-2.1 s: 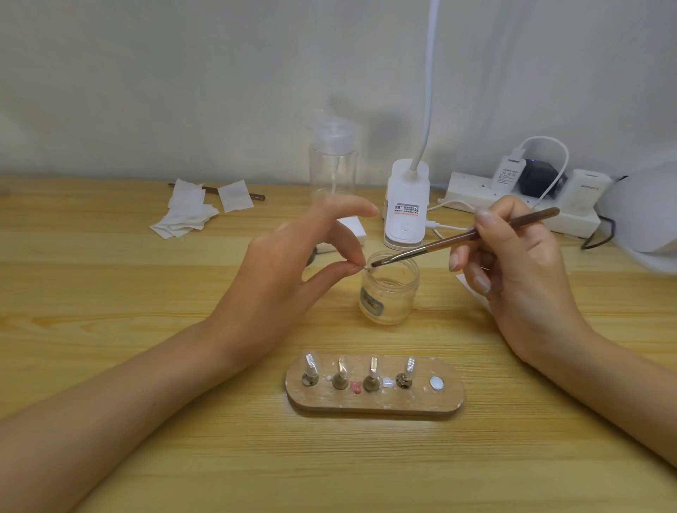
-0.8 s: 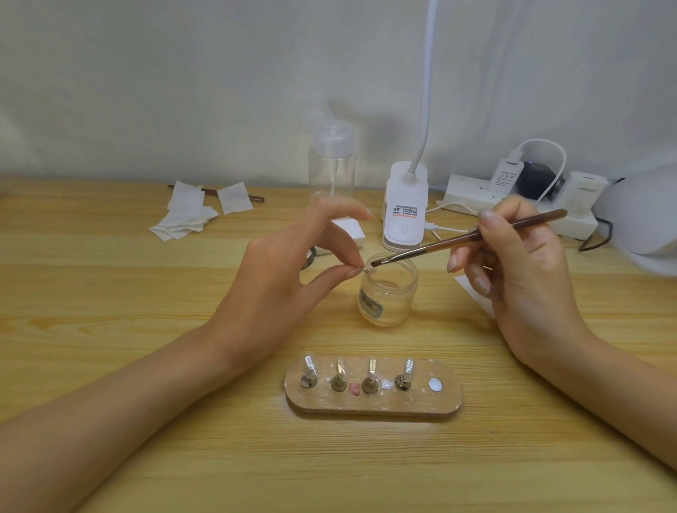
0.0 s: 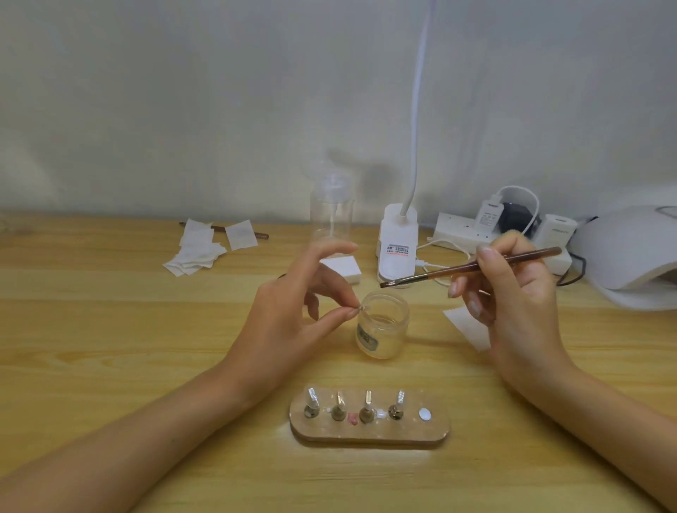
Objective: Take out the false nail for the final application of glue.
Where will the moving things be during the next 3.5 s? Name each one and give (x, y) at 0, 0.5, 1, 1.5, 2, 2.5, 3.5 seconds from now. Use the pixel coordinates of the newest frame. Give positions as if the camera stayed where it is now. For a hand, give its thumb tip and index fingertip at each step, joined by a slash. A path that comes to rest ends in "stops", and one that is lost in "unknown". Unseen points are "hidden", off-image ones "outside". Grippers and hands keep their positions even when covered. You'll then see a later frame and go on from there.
brown-handled nail brush: (471, 268) (565, 244) (487, 291) (468, 302) (475, 298) (464, 298) (545, 374)
clear false nail: (364, 309) (373, 269) (363, 301) (369, 303) (365, 292) (370, 296) (453, 403)
left hand: (357, 305)/(356, 246) (383, 269)/(364, 183) (370, 306)/(361, 240) (367, 315)/(361, 250) (359, 304)/(344, 243) (362, 313)/(347, 234) (461, 419)/(538, 320)
right hand: (481, 236)/(489, 263) (594, 218)/(578, 242) (495, 266)/(508, 288) (473, 278)/(486, 298) (483, 273)/(497, 298) (474, 273)/(486, 298) (548, 379)/(522, 366)

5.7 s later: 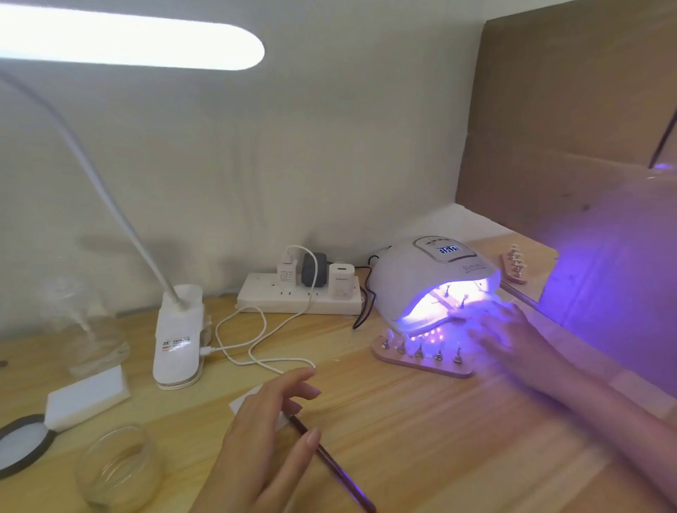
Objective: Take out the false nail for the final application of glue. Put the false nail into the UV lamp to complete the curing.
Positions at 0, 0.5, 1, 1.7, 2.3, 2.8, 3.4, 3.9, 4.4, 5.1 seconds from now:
brown-handled nail brush: (328, 460) (328, 460) (328, 460) (328, 460) (328, 460) (328, 460) (328, 460) (328, 460) (328, 460) (318, 435)
clear false nail: (459, 352) (459, 352) (459, 352) (459, 352) (484, 339) hidden hidden hidden hidden hidden
wooden nail stand with pink spot: (421, 358) (421, 358) (421, 358) (421, 358) (446, 349) (445, 325) (444, 297) stops
wooden nail stand: hidden (531, 319) (533, 302) (544, 279) (542, 276) (542, 276) (542, 276) (542, 276) hidden hidden

